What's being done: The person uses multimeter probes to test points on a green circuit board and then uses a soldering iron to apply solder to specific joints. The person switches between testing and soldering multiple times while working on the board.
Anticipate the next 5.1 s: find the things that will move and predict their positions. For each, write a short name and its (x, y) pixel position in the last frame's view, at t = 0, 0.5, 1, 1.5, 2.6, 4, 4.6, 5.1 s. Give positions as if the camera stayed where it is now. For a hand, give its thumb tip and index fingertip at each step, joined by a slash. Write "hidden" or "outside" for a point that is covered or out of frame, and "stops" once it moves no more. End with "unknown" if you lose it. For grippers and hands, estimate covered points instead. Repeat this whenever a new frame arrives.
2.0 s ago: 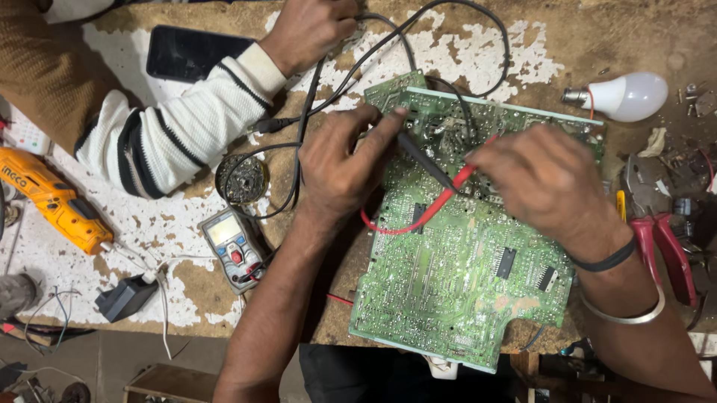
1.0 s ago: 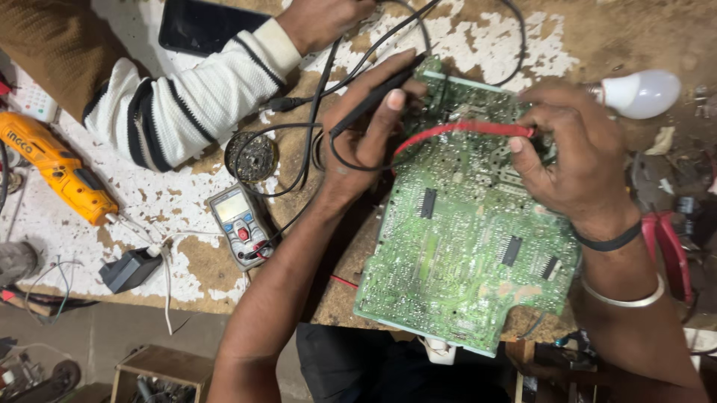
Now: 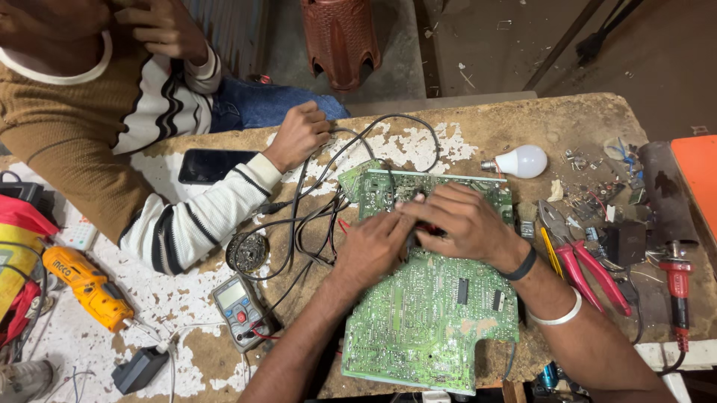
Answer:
red multimeter probe: (430, 228) (419, 218) (407, 207) (401, 203) (396, 206) (338, 190) stops
black multimeter probe: (410, 233) (430, 202) (434, 193) (441, 202) (445, 205) (440, 203) (441, 199) (436, 193)
left hand: (410, 237)/(412, 209) (392, 226)/(405, 199) (393, 219)/(397, 199) (362, 199)/(362, 218) (408, 234)/(395, 223) (344, 188)/(348, 186) (345, 189)/(349, 186) (347, 186)/(351, 177)
right hand: (417, 231)/(405, 209) (422, 208)/(424, 199) (421, 209)/(417, 195) (418, 212)/(426, 198) (424, 209)/(431, 202) (416, 201)/(411, 190) stops

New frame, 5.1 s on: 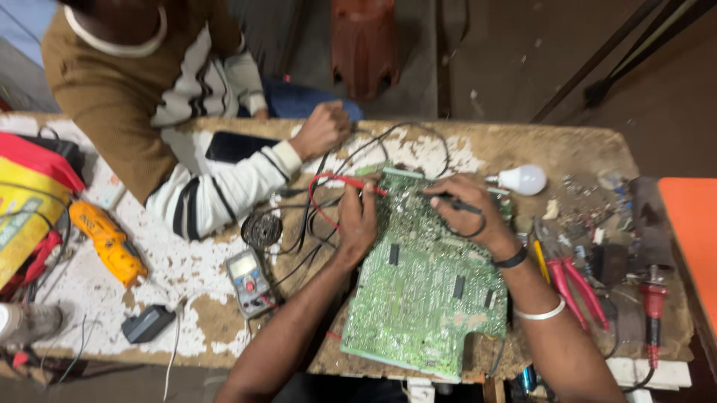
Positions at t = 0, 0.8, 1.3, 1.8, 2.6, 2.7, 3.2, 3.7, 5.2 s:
black multimeter probe: (451, 201) (497, 160) (392, 259) stops
red and black soldering iron: (653, 302) (653, 302) hidden hidden (685, 341) outside outside outside (451, 237)
left hand: (368, 185)/(373, 177) (368, 188)/(371, 187) (374, 190)/(377, 188) (372, 192)/(378, 191) (351, 183)/(356, 186) (351, 184)/(356, 185) (362, 182)/(368, 189) (362, 181)/(370, 182) (365, 182)/(370, 177)
right hand: (432, 203)/(429, 192) (479, 150)/(484, 141) (404, 247)/(386, 222) (593, 300)/(591, 294) (676, 352)/(678, 326) (706, 375)/outside outside outside (438, 234)/(440, 223)

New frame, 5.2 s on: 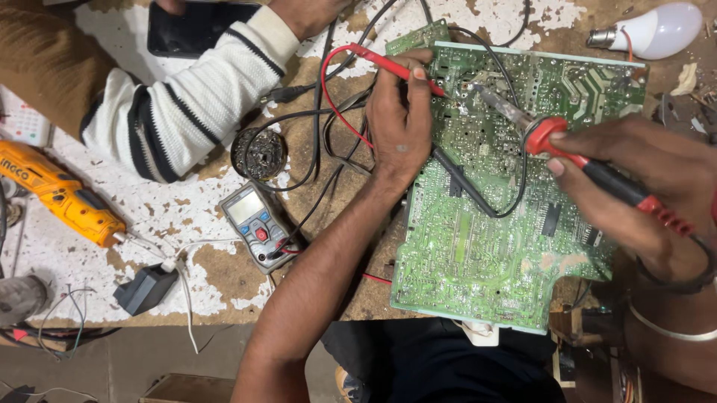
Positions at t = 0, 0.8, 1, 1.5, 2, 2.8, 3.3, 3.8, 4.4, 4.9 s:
red multimeter probe: (403, 72) (409, 73) (406, 56) (347, 56) (387, 63) (401, 66) (343, 22) outside (411, 59) (419, 54)
red and black soldering iron: (571, 153) (565, 169) (576, 154) (578, 146) (589, 163) (580, 178) (566, 170) (536, 144) (570, 174) (575, 177)
left hand: (416, 68)/(422, 60) (420, 70)/(427, 65) (421, 58)/(426, 51) (359, 46)/(363, 17) (396, 62)/(412, 46) (410, 63)/(408, 30) (398, 59)/(408, 47) (238, 18)/outside (411, 60)/(422, 26) (411, 62)/(422, 22)
right hand: (551, 151)/(558, 134) (546, 175)/(557, 147) (556, 167)/(565, 131) (568, 162)/(574, 140) (570, 171)/(578, 148) (558, 187)/(569, 162) (574, 195)/(565, 161) (505, 179)/(498, 153) (558, 180)/(565, 157) (556, 181)/(566, 159)

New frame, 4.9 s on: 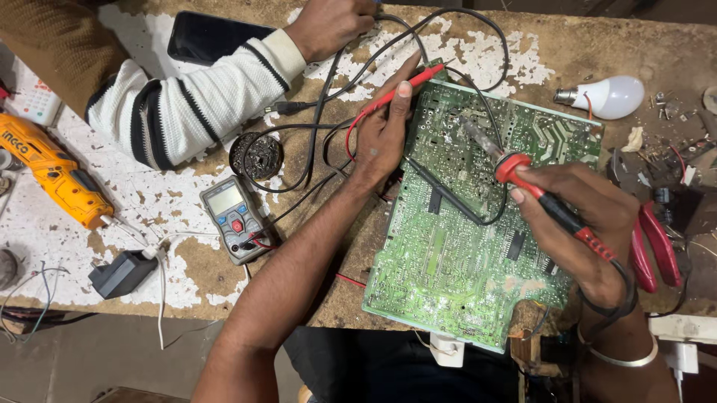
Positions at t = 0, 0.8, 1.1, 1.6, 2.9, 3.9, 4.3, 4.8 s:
red multimeter probe: (411, 84) (407, 86) (405, 86) (403, 85) (277, 34) (298, 52) stops
red and black soldering iron: (533, 188) (523, 187) (521, 188) (517, 188) (549, 190) (518, 195) stops
left hand: (404, 88)/(415, 59) (401, 92)/(411, 60) (400, 92)/(408, 60) (398, 88)/(404, 57) (285, 29)/(274, 4) (307, 58)/(271, 19) (305, 56)/(270, 17) (304, 52)/(271, 16)
right hand: (518, 191)/(526, 173) (505, 187)/(512, 167) (506, 194)/(516, 172) (505, 197)/(514, 174) (532, 205)/(537, 180) (508, 202)/(508, 176) (505, 203)/(507, 177) (500, 203)/(499, 175)

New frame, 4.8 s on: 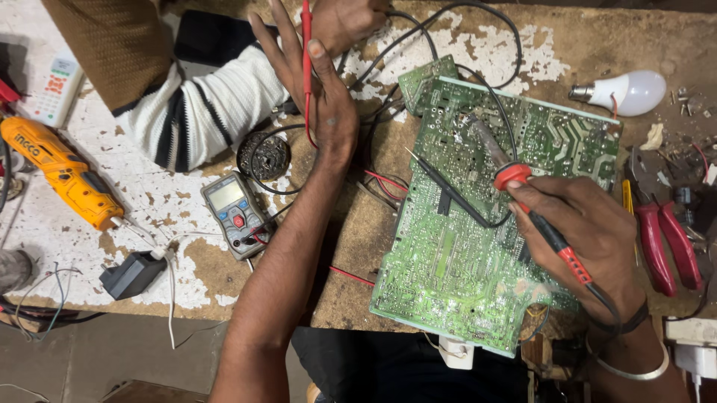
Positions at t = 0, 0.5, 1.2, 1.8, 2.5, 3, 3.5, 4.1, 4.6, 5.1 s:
red multimeter probe: (307, 47) (360, 60) (351, 55) (348, 65) (348, 57) (362, 66) (373, 64) (403, 67) (408, 70) (430, 89)
black multimeter probe: (449, 190) (449, 190) (449, 190) (449, 190) (449, 190) (449, 190) (449, 190) (461, 208) (554, 137) (611, 88)
red and black soldering iron: (528, 204) (532, 200) (531, 201) (524, 212) outside outside outside hidden hidden hidden
left hand: (313, 52)/(280, 15) (341, 88)/(304, 23) (354, 63)/(336, 17) (353, 62)/(337, 20) (350, 55)/(345, 27) (361, 63)/(368, 63) (397, 80)/(394, 52) (419, 68)/(417, 60) (419, 71)/(428, 74) (448, 96)/(451, 85)
right hand: (513, 209)/(512, 180) (523, 213)/(524, 182) (518, 207)/(523, 184) (512, 220)/(516, 192) outside outside (660, 259)/(669, 234) (479, 231)/(468, 192) (497, 208)/(491, 184) (572, 91)/(573, 100)

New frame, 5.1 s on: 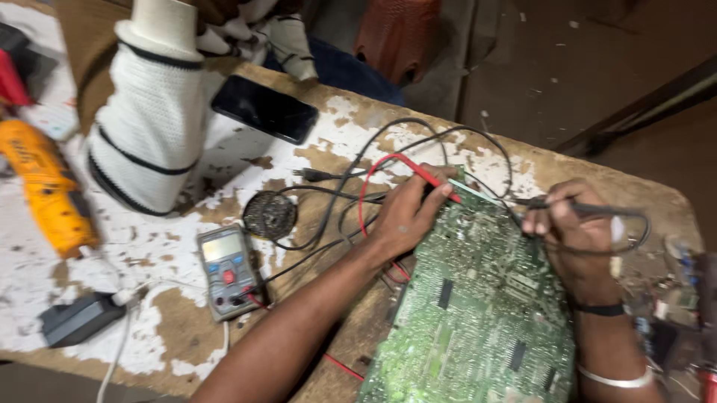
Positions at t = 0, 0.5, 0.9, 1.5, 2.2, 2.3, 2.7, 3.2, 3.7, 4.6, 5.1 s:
black multimeter probe: (578, 208) (564, 238) (552, 243) (543, 247) (544, 251) (546, 252) (557, 249) (560, 249) (532, 226) (561, 235) (560, 239)
right hand: (549, 204)/(549, 212) (527, 216)/(513, 211) (512, 223)/(505, 219) (507, 231)/(499, 226) (508, 234)/(501, 227) (509, 235)/(503, 226) (519, 229)/(513, 221) (524, 229)/(518, 221) (530, 223)/(520, 222) (538, 220)/(530, 216) (528, 221)/(520, 212)

